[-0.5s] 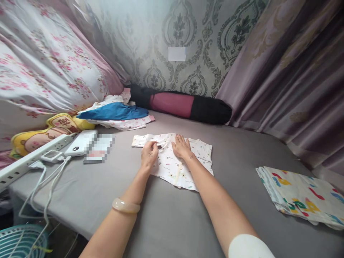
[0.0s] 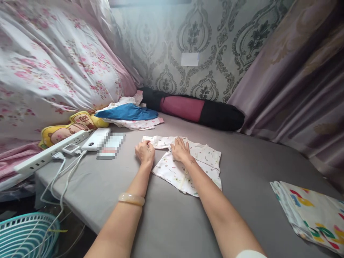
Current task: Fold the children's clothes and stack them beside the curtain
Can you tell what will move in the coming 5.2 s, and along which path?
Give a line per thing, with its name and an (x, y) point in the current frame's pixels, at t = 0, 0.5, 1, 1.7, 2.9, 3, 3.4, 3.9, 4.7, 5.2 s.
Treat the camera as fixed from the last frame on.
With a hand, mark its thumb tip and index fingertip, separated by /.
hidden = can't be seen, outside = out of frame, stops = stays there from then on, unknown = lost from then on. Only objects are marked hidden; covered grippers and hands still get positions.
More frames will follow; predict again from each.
left hand: (148, 144)/(150, 142) (146, 144)/(142, 144) (146, 143)/(144, 144) (155, 133)/(150, 135) (185, 146)/(182, 142) (186, 146)/(183, 142) (171, 149)/(174, 146) (173, 156)/(179, 151) (178, 161)/(182, 151) (181, 160)/(181, 152)
right hand: (172, 144)/(176, 139) (170, 145)/(174, 140) (170, 145)/(176, 139) (169, 146)/(174, 139) (197, 146)/(191, 147) (200, 145)/(191, 146) (199, 143)/(192, 146) (202, 154)/(199, 150) (181, 155)/(180, 147) (185, 153)/(190, 147)

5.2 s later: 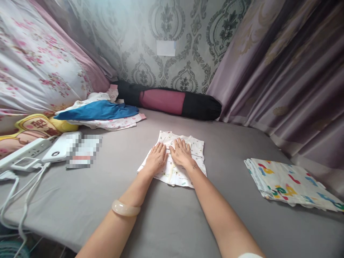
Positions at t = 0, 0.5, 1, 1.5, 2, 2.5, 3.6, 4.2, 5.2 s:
left hand: (167, 154)/(166, 146) (166, 154)/(166, 145) (167, 154)/(166, 146) (153, 148)/(155, 146) (152, 147)/(153, 148) (154, 148)/(151, 149) (169, 157)/(170, 149) (172, 175)/(176, 163) (171, 179)/(172, 182)
right hand: (170, 146)/(176, 140) (162, 141)/(162, 138) (159, 136)/(160, 133) (161, 137)/(162, 131) (161, 137)/(162, 131) (163, 138)/(163, 133) (185, 156)/(185, 148) (185, 174)/(183, 162) (179, 187)/(178, 182)

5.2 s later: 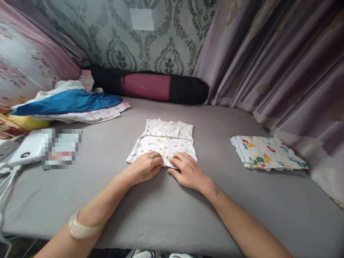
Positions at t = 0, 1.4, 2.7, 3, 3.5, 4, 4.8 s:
white patterned baby shirt: (166, 143) (165, 141) (172, 142) (173, 139) (171, 137) stops
left hand: (161, 163)/(163, 166) (159, 160)/(167, 156) (167, 138)/(168, 140) (167, 131)/(167, 134) (166, 128)/(166, 130) (174, 130)/(174, 131) (165, 128)/(164, 126)
right hand: (170, 170)/(169, 165) (187, 163)/(174, 154) (196, 144)/(195, 149) (195, 134)/(195, 138) (194, 131)/(195, 135) (196, 138)/(196, 136) (197, 140)/(194, 137)

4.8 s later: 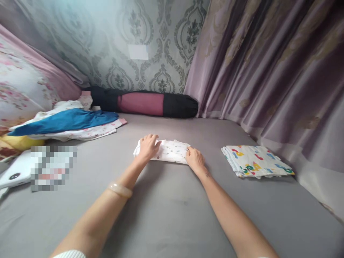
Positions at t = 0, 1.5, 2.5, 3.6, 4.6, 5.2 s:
left hand: (159, 142)/(158, 139) (163, 148)/(166, 146) (155, 148)/(152, 142) (147, 145)/(143, 140) (158, 148)/(157, 141) (160, 149)/(161, 145)
right hand: (189, 152)/(187, 149) (165, 152)/(163, 144) (171, 150)/(176, 143) (180, 148)/(186, 142) (171, 148)/(174, 141) (170, 150)/(172, 143)

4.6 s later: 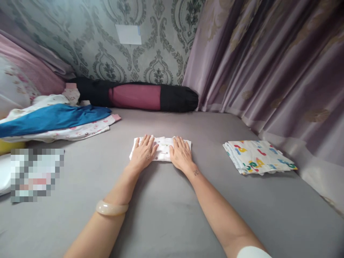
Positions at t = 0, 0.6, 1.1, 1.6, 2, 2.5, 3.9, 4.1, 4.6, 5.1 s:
left hand: (156, 146)/(155, 139) (159, 148)/(160, 143) (161, 151)/(163, 143) (149, 145)/(152, 140) (134, 146)/(134, 143) (131, 147)/(135, 143) (128, 146)/(132, 142) (126, 145)/(130, 141) (127, 144)/(131, 141) (149, 149)/(152, 144)
right hand: (171, 147)/(174, 139) (169, 148)/(172, 140) (165, 149)/(166, 141) (160, 147)/(161, 139) (154, 148)/(158, 140) (148, 148)/(152, 139) (137, 148)/(142, 139) (134, 148)/(138, 138) (134, 148)/(138, 139) (154, 147)/(156, 139)

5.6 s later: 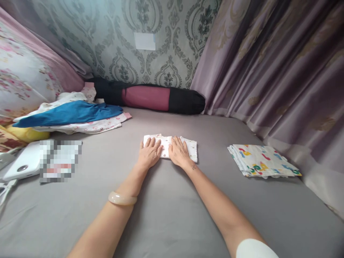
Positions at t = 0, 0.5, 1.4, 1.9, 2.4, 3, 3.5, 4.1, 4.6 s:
white patterned baby shirt: (169, 148) (169, 148) (171, 148) (168, 148) (168, 147) (170, 141) (172, 136) (170, 148) (169, 147)
left hand: (161, 147)/(161, 142) (166, 148)/(165, 143) (163, 144)/(159, 137) (154, 138)/(155, 137) (154, 138)/(154, 136) (153, 129)/(154, 127) (148, 132)/(154, 131) (143, 153)/(150, 153) (170, 143)/(171, 138)
right hand: (170, 145)/(172, 138) (175, 148)/(176, 141) (183, 147)/(185, 141) (187, 144)/(186, 139) (188, 144)/(186, 141) (193, 137)/(188, 134) (196, 139)/(189, 137) (196, 159)/(188, 158) (174, 144)/(174, 137)

